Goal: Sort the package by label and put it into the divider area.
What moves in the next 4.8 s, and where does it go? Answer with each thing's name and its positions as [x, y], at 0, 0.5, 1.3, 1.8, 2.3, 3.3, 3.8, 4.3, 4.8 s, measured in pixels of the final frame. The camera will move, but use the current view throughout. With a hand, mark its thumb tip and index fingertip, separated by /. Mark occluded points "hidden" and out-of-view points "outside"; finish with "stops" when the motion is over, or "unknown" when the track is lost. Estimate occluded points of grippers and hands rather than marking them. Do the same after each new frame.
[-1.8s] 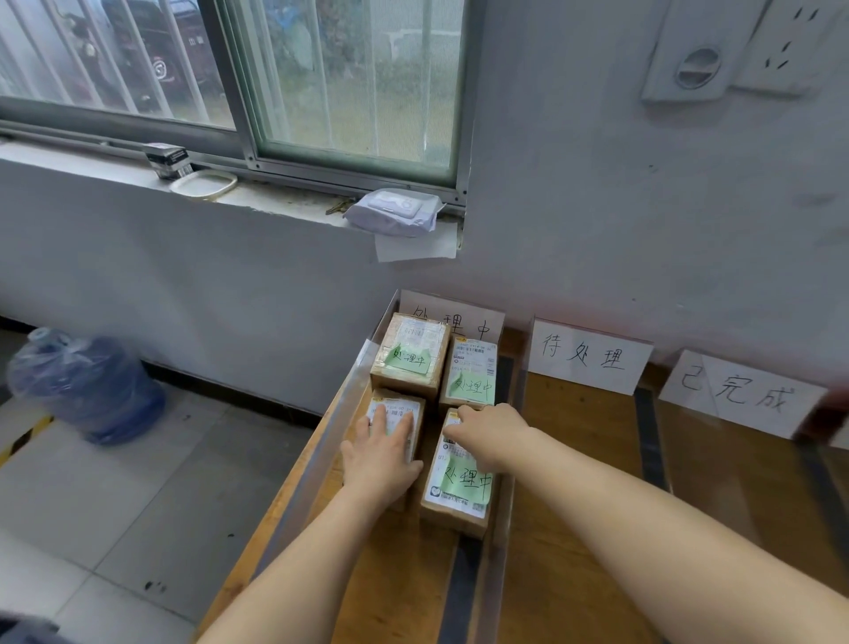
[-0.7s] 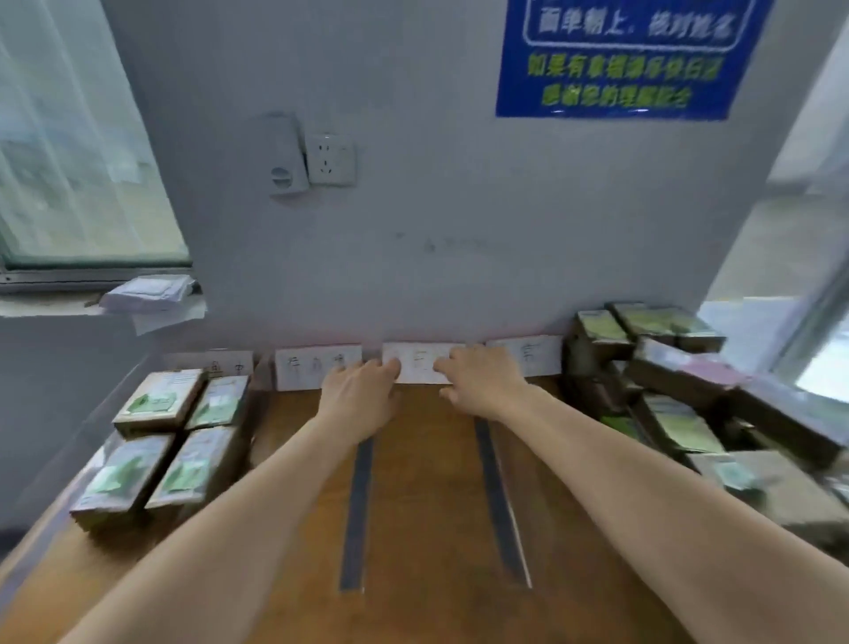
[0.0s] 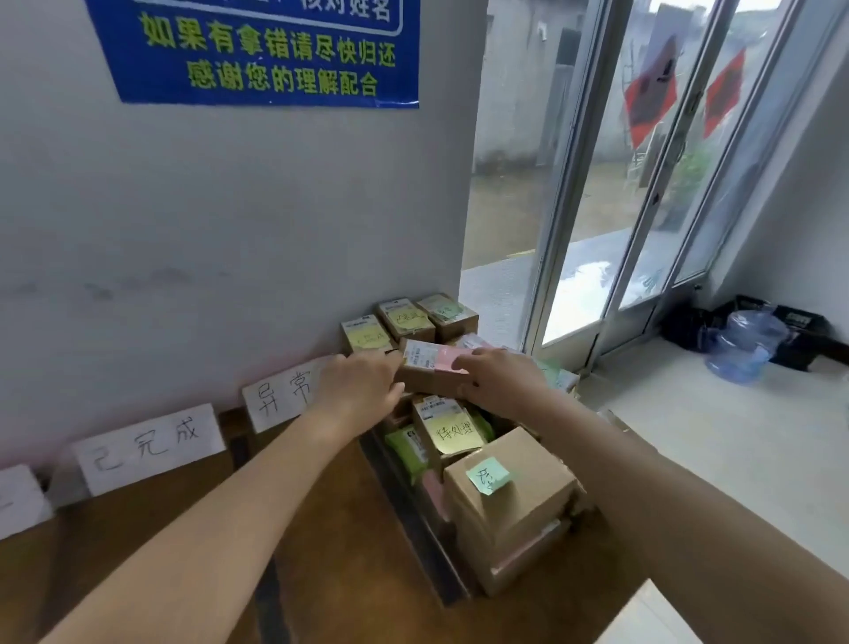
small cardboard box with pink 待处理 note: [435, 367] [447, 362] [445, 380] [445, 377] [439, 376] [252, 383] outside outside outside
small cardboard box with green 已完成 note: [554, 380] [554, 380] [516, 367] [513, 371] [496, 352] [339, 360] [115, 499] [124, 518] [137, 517]
left hand: [406, 373]/[401, 361] [449, 370]/[443, 354] [435, 386]/[470, 356] [439, 367]/[417, 341] [443, 379]/[431, 373] [246, 392]/[222, 386] outside outside outside
right hand: [453, 378]/[449, 362] [507, 404]/[496, 346] [493, 343]/[505, 329] [504, 361]/[509, 364] [486, 338]/[492, 351] [338, 339]/[341, 355] [117, 468]/[137, 470] [127, 496]/[151, 494] [129, 502]/[167, 471]

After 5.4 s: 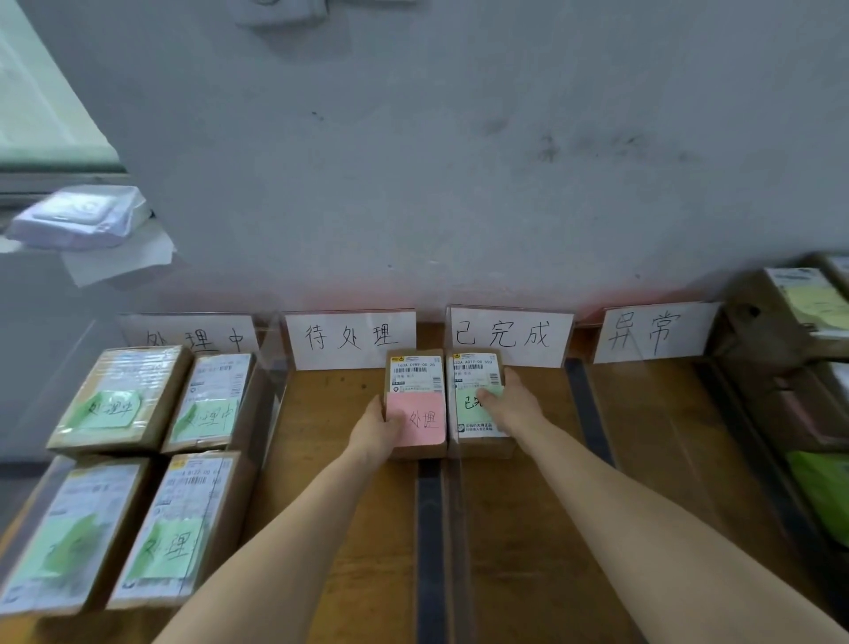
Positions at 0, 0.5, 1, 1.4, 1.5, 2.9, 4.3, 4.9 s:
left hand: [400, 410]/[392, 399] [387, 403]/[379, 382] [421, 400]/[420, 362] outside outside outside outside outside
right hand: [480, 392]/[493, 376] [486, 397]/[496, 365] [570, 409]/[570, 368] outside outside outside outside outside

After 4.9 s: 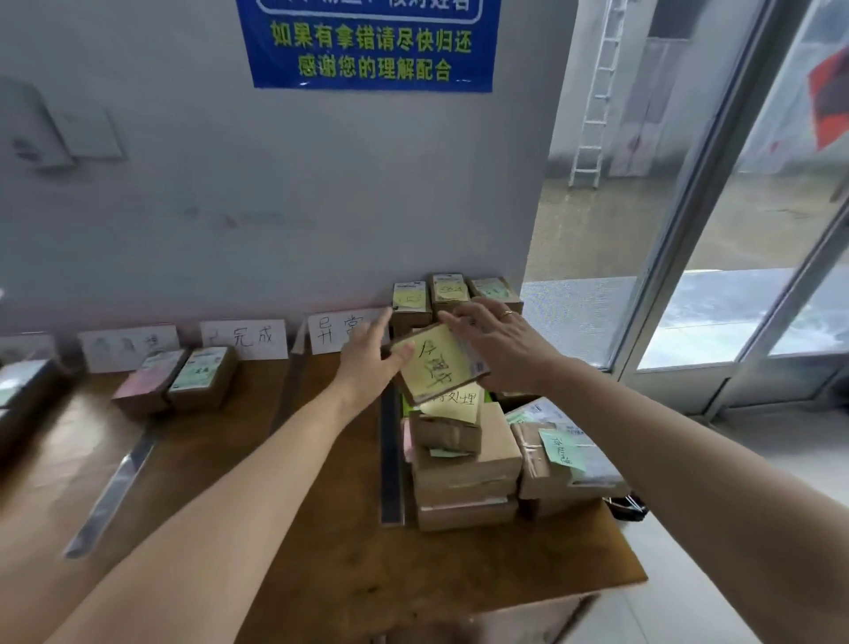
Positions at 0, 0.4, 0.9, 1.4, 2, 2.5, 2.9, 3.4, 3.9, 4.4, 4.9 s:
cardboard box with yellow 处理中 note: [439, 363] [365, 369] [344, 379] [267, 371] outside outside outside outside outside stops
small cardboard box with yellow 待处理 note: [448, 414] [448, 414] [451, 400] [350, 333] outside [3, 359] [46, 371] [62, 377] [62, 377] [50, 380] [50, 380]
left hand: [414, 339]/[390, 303] [359, 360]/[351, 364] [324, 375]/[316, 378] [240, 372]/[232, 370] outside outside outside outside outside outside [85, 353]/[100, 343]
right hand: [473, 379]/[444, 306] [430, 359]/[415, 289] [404, 398]/[440, 365] [332, 356]/[352, 311] outside outside/[34, 344] [32, 389]/[70, 361] [46, 388]/[87, 360] [50, 375]/[88, 359] [55, 368]/[80, 357] [143, 349]/[165, 335]

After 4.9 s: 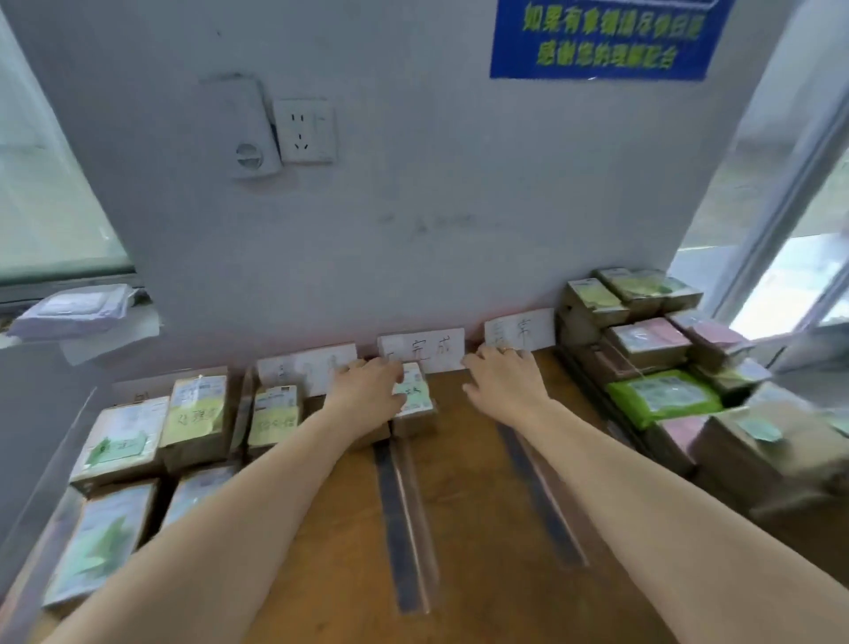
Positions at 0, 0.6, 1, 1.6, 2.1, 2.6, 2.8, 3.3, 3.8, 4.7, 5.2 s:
taped cardboard box with green 待处理 note: outside outside outside outside outside outside [797, 351] [728, 363] [741, 385] [780, 396] [835, 364]
large plain cardboard box with green 处理中 note: [772, 449] [772, 449] [772, 449] [772, 449] [772, 449] [772, 449] [772, 449] [772, 449] [775, 457] [776, 464] [809, 441]
left hand: [403, 388]/[400, 374] [714, 398]/[697, 386] [782, 373]/[768, 361] [838, 404]/[817, 390] outside/[839, 380] outside [789, 338]/[746, 322] [718, 350]/[680, 336] [728, 369]/[696, 363] [767, 380]/[732, 373] [789, 341]/[780, 347]
right hand: [464, 377]/[464, 359] [798, 417]/[787, 396] outside/[842, 371] outside outside outside [836, 332]/[811, 345] [790, 404]/[783, 385] [805, 422]/[808, 435] [806, 419]/[807, 389] [831, 361]/[815, 362]

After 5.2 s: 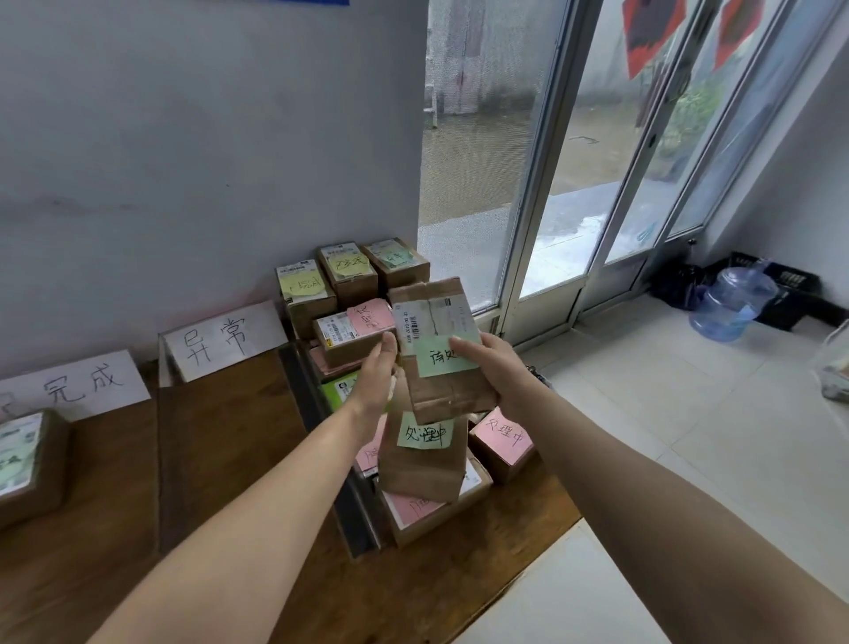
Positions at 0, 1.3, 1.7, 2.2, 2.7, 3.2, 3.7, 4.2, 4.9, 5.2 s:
taped cardboard box with green 待处理 note: [443, 349] [267, 329] outside outside outside outside stops
large plain cardboard box with green 处理中 note: [426, 441] [190, 410] outside outside outside outside outside outside outside outside
left hand: [396, 332]/[411, 333] [182, 415]/[110, 400] outside outside outside outside unknown
right hand: [448, 344]/[448, 344] [290, 313]/[276, 335] outside outside outside outside outside outside outside outside

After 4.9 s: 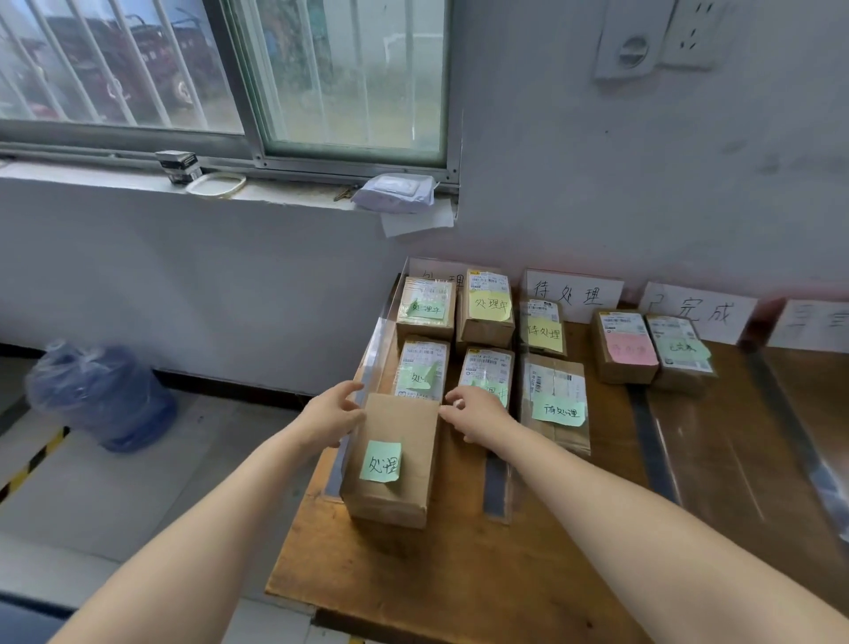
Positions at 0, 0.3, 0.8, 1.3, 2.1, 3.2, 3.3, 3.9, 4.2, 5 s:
small cardboard box with pink 待处理 note: [625, 345] [625, 345] [625, 345] [627, 334] [612, 330] [607, 334] [605, 334] [616, 326] [643, 339] hidden
small cardboard box with yellow 待处理 note: [543, 328] [543, 328] [543, 328] [543, 328] [546, 325] [564, 323] [563, 322] [574, 316] [588, 305] hidden
large plain cardboard box with green 处理中 note: [393, 458] [380, 431] [380, 431] [380, 431] [380, 431] [380, 431] [380, 431] [380, 431] hidden hidden
left hand: [367, 411]/[363, 383] [412, 359]/[416, 344] [575, 357]/[576, 344] [580, 355]/[565, 325] [571, 346]/[570, 322] [570, 376]/[554, 340] [570, 375]/[554, 338] [581, 352]/[565, 323] [667, 304]/[662, 290] outside
right hand: [440, 406]/[446, 400] [514, 374]/[507, 363] [674, 373]/[662, 367] [621, 347]/[622, 335] [591, 356]/[596, 324] [602, 362]/[604, 346] [602, 363]/[602, 345] [621, 343]/[617, 320] [732, 315]/[721, 296] outside

